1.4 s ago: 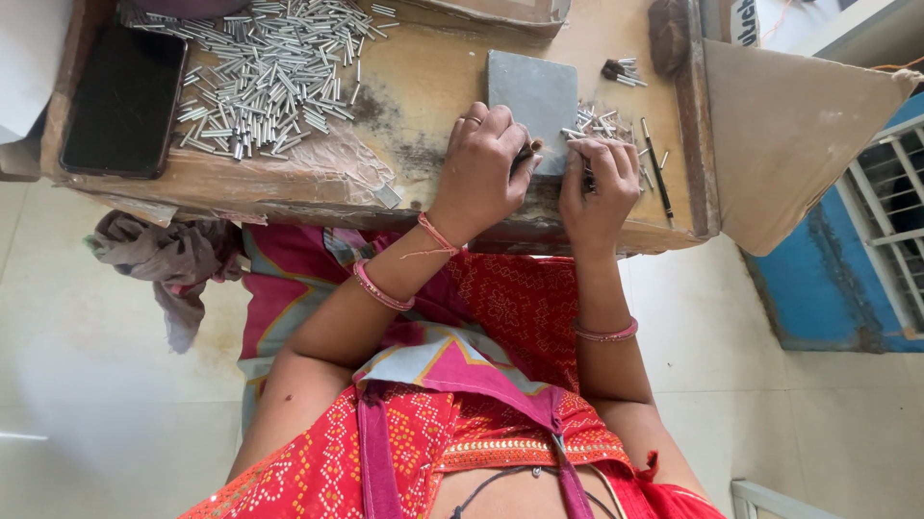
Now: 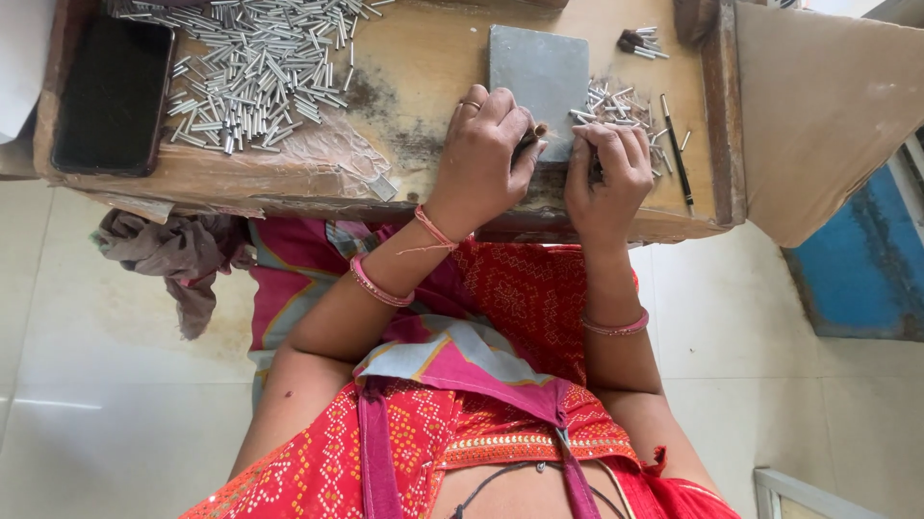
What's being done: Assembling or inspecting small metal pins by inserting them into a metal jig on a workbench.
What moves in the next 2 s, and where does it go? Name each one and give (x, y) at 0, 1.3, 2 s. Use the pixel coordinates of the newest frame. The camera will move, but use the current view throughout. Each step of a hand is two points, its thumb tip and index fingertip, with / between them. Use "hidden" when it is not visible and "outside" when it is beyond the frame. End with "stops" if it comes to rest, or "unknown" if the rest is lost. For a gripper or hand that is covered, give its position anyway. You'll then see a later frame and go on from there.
right hand: (583, 136)/(581, 129) (581, 134)/(580, 128) (549, 138)/(555, 129)

